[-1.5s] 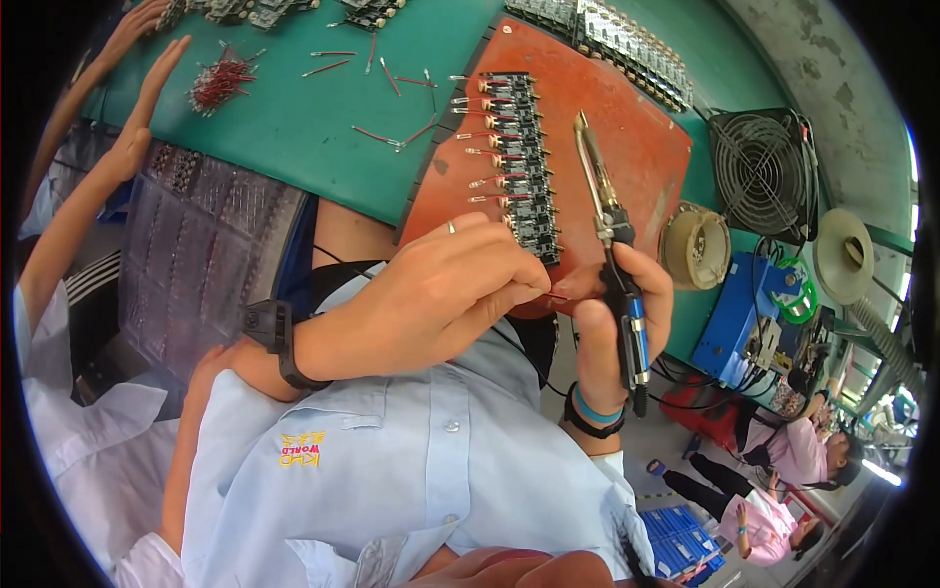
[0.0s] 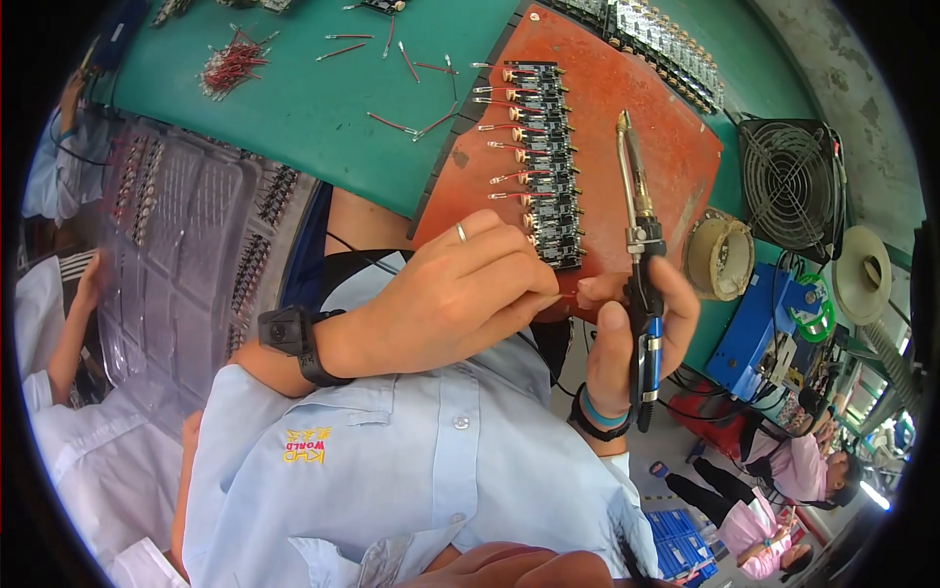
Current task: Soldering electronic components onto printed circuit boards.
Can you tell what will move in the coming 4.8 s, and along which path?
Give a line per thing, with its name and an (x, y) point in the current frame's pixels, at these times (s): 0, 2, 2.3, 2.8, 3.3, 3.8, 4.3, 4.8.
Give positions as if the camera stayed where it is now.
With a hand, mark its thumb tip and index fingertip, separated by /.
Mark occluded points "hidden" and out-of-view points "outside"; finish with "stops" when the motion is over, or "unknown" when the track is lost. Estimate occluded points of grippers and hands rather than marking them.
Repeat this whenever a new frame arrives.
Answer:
blue and black soldering iron: (643, 268) (644, 348) (685, 335) (695, 293) (686, 294) (639, 297) (641, 289) (645, 284)
red-sleeved LED lead: (567, 295) hidden hidden hidden (509, 217) stops
red-sleeved LED lead: (391, 123) (391, 123) (391, 123) (391, 123) (468, 202) (568, 316) (577, 320) (577, 323)
right hand: (616, 309)/(658, 255) (625, 400)/(666, 335) (679, 396)/(704, 324) (698, 354)/(714, 290) (682, 336)/(705, 278) (607, 338)/(636, 276) (596, 313)/(638, 271) (602, 318)/(646, 276)

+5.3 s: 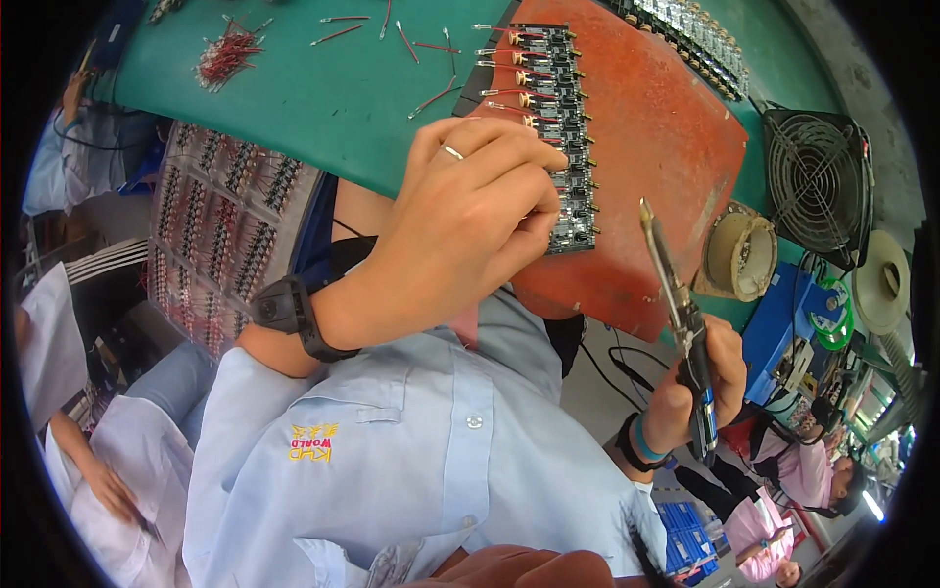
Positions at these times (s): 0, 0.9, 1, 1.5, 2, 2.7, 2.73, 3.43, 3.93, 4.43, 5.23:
blue and black soldering iron: (686, 326) (646, 339) (647, 339) (712, 305) (706, 293) (655, 262) (657, 263) (717, 246) (684, 282) (654, 278) (700, 296)
red-sleeved LED lead: (432, 101) (432, 101) (432, 101) (435, 103) (437, 105) (471, 163) (473, 166) (516, 246) (558, 305) (555, 299) hidden
left hand: (533, 215)/(535, 215) (539, 212)/(538, 213) (538, 211)/(537, 212) (514, 188)/(506, 181) (418, 116)/(404, 105) (514, 266)/(509, 260) (517, 264)/(512, 259) (480, 243)/(466, 240) (532, 294)/(517, 306) (550, 310)/(550, 293) (531, 253)/(537, 247)
right hand: (668, 392)/(718, 331) (619, 383)/(667, 331) (626, 387)/(675, 331) (716, 367)/(733, 303) (711, 346)/(726, 284) (621, 283)/(663, 239) (619, 284)/(660, 242) (686, 243)/(715, 218) (621, 309)/(685, 268) (594, 304)/(642, 268) (654, 328)/(709, 285)

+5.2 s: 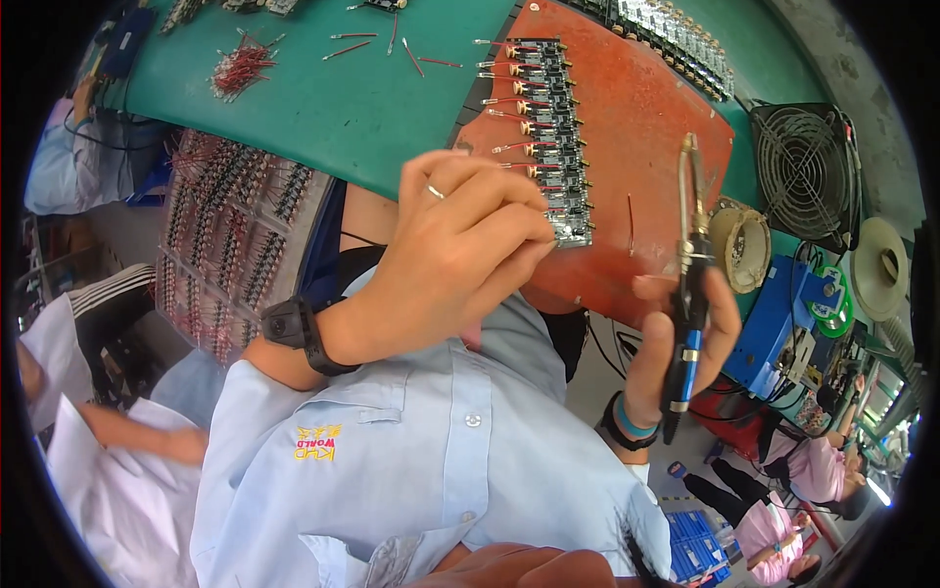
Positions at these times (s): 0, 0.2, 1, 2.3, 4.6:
blue and black soldering iron: (693, 282) (719, 313) (640, 343) (745, 342) (748, 340)
right hand: (651, 315)/(702, 272) (695, 381)/(739, 307) (620, 396)/(664, 338) (747, 377)/(749, 345) (745, 373)/(739, 346)

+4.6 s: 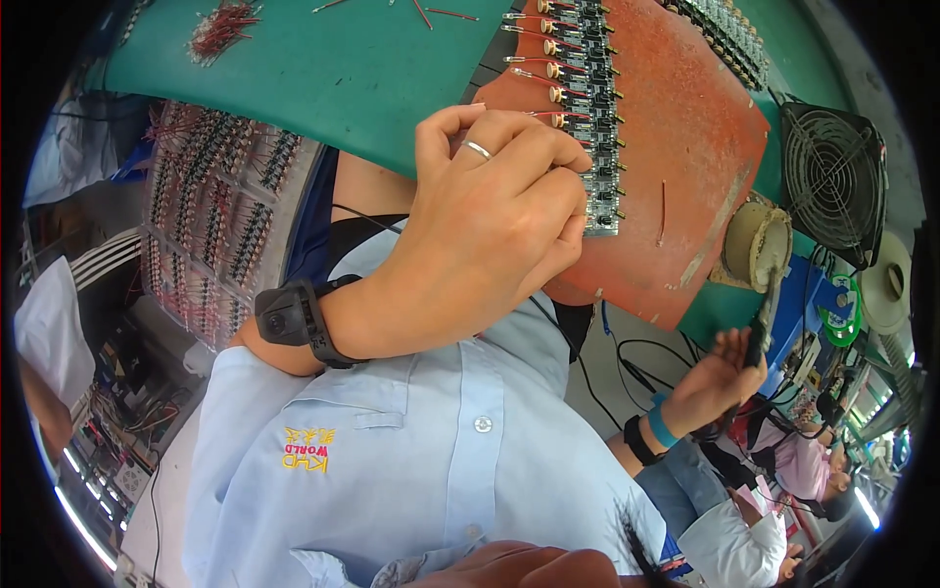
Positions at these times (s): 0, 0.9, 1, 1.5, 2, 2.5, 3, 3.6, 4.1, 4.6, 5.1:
blue and black soldering iron: (758, 341) (659, 339) (659, 340) (753, 350) (686, 360) (657, 347) (739, 353) (739, 336) (746, 268) (747, 265) (737, 266)
circuit board strip with red wires: (586, 109) (586, 109) (586, 109) (586, 109) (586, 109) (586, 109) (586, 109) (586, 109) (586, 109) (582, 111) (645, 89)
red-sleeved LED lead: hidden hidden hidden hidden hidden hidden hidden hidden (541, 194) (528, 179) hidden
red-sleeved LED lead: hidden hidden hidden hidden hidden hidden hidden hidden (542, 219) (529, 202) hidden
right hand: (752, 375)/(748, 345) (631, 389)/(682, 346) (628, 389)/(680, 345) (736, 400)/(752, 362) (675, 418)/(714, 367) (629, 403)/(681, 351) (726, 402)/(744, 361) (735, 404)/(753, 346) (743, 315)/(757, 265) (748, 304)/(757, 255) (741, 307)/(751, 258)

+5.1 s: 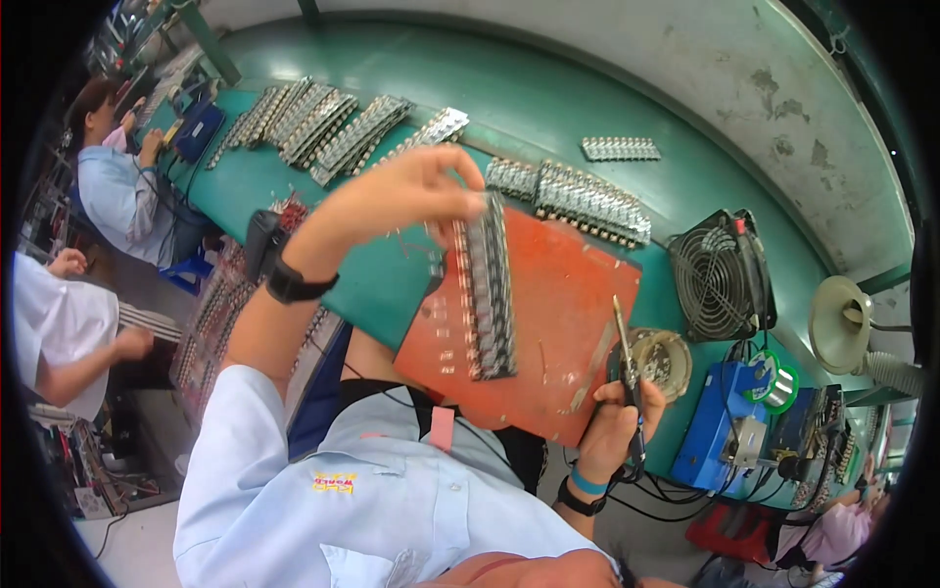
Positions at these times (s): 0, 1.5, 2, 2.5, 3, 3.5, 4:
blue and black soldering iron: (630, 385) (626, 350) (626, 349) (625, 358) (635, 378) (624, 387) (632, 399)
circuit board strip with red wires: (486, 285) (144, 145) (173, 141) (184, 154) (268, 94) (558, 76) (583, 135)
circuit board strip: (620, 148) (620, 148) (620, 148) (620, 148) (620, 148) (620, 148) (688, 196)
left hand: (482, 208)/(486, 196) (139, 190)/(144, 169) (173, 181)/(172, 169) (180, 189)/(180, 177) (234, 128)/(243, 113) (544, 73)/(526, 47) (662, 207)/(663, 177)
right hand: (636, 413)/(648, 376) (601, 362)/(609, 323) (623, 389)/(634, 353) (637, 406)/(649, 376) (641, 401)/(654, 370) (626, 407)/(640, 380) (626, 425)/(643, 395)

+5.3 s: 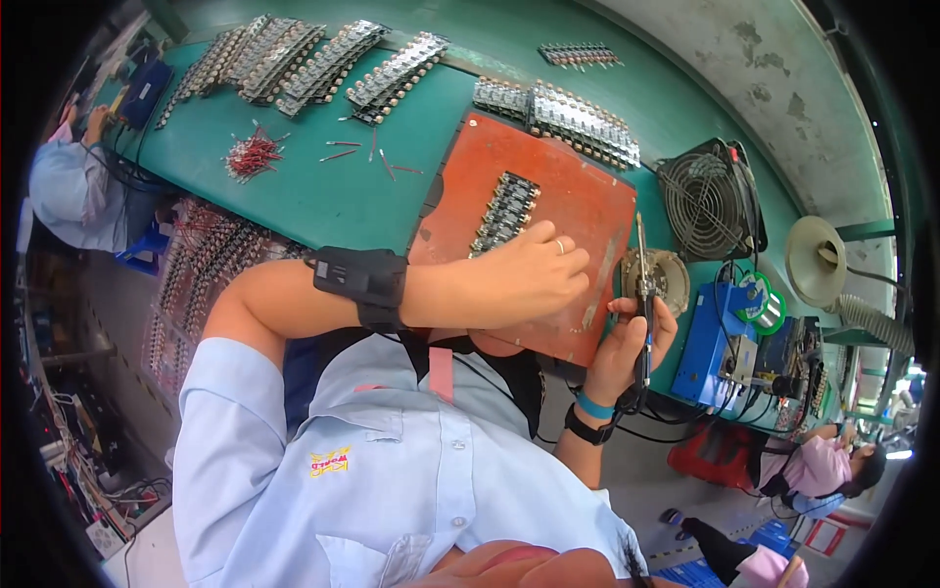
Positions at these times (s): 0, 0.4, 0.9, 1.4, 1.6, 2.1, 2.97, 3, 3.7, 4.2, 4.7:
blue and black soldering iron: (643, 312) (636, 306) (626, 299) (568, 271) (529, 274) (551, 278) (562, 274) (563, 273) (581, 269) (563, 273) (565, 273)
circuit board strip: (502, 223) (502, 223) (494, 261) (502, 249) (490, 261) (486, 272) stops
thin red wire: hidden hidden hidden hidden (446, 274) (481, 280) (524, 296) (525, 294) (506, 279) (515, 276) hidden
left hand: (546, 291)/(550, 286) (436, 217)/(451, 200) (522, 320)/(533, 312) (463, 316)/(469, 305) (437, 274)/(434, 267) (459, 293)/(445, 287) (502, 308)/(509, 294) (502, 306)/(509, 292) (491, 289)/(490, 277) (493, 290)/(491, 279) (500, 303)/(502, 291)
right hand: (644, 321)/(656, 295) (634, 325)/(646, 287) (603, 308)/(623, 271) (544, 283)/(567, 245) (500, 293)/(522, 245) (504, 319)/(530, 267) (533, 299)/(557, 260) (534, 298)/(557, 259) (543, 294)/(567, 255) (536, 302)/(557, 260) (539, 304)/(562, 262)

